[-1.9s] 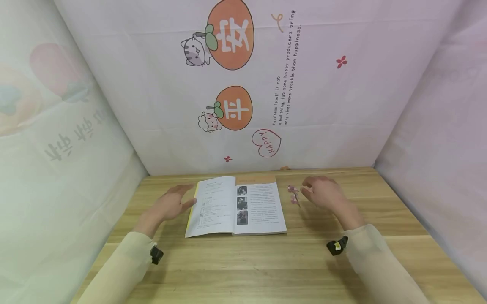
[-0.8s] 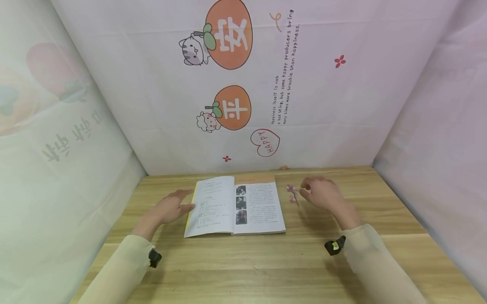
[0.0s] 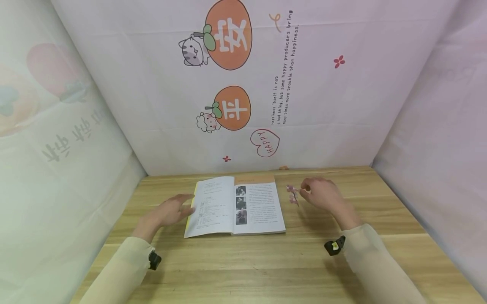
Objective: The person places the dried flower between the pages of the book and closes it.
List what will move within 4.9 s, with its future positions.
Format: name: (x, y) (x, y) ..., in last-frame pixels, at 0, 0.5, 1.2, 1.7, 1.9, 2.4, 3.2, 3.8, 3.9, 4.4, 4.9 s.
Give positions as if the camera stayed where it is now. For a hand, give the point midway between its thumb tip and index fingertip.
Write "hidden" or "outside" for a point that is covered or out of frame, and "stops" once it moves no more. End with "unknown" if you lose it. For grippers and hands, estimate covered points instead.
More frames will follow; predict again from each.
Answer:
left hand: (198, 202) (198, 204) (198, 207) (197, 209) (197, 210) (198, 212) (198, 216) (197, 218) (197, 218) (198, 221) (200, 221)

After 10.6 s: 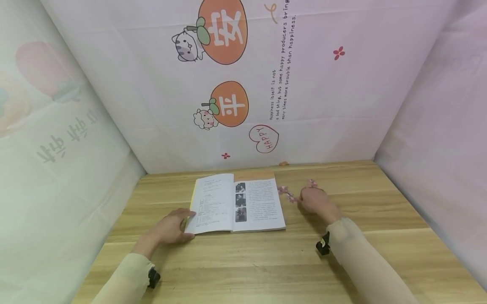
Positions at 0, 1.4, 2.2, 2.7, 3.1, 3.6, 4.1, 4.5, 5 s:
pink dried flower sprig: (288, 194) (289, 194) (292, 192) (292, 188) (293, 188) (292, 187) (292, 186) stops

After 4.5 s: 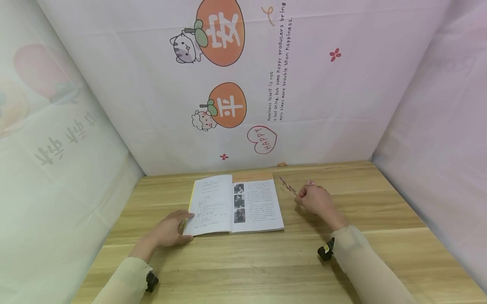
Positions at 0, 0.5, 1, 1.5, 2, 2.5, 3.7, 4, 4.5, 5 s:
pink dried flower sprig: (288, 187) (287, 185) (285, 184) (283, 184) (283, 183) (281, 183) (275, 182) (273, 182) (271, 182) (269, 182)
right hand: (303, 199) (302, 198) (301, 198) (299, 197) (298, 196) (297, 196) (292, 196) (291, 197) (290, 197) (287, 197)

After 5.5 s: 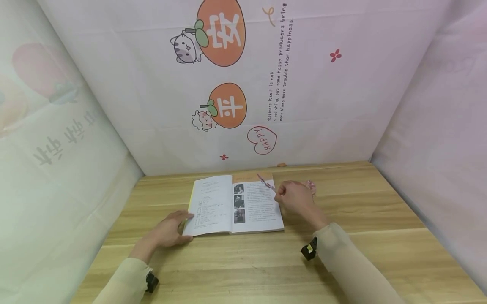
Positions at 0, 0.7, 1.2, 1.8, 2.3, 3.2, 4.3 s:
pink dried flower sprig: (266, 183) (263, 185) (260, 187) (259, 189) (258, 191) (256, 192) (255, 201)
right hand: (284, 197) (280, 198) (277, 200) (276, 201) (276, 202) stops

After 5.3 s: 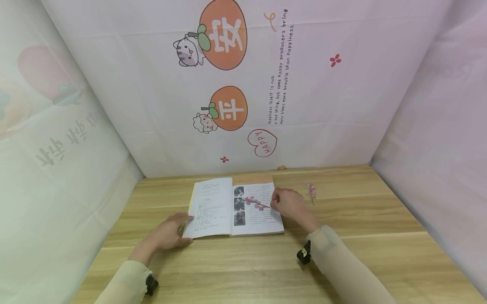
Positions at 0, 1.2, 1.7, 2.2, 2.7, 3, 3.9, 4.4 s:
right hand: (278, 203) (281, 200) (282, 199) (285, 199) (288, 197) (290, 196) (295, 195) (297, 195)

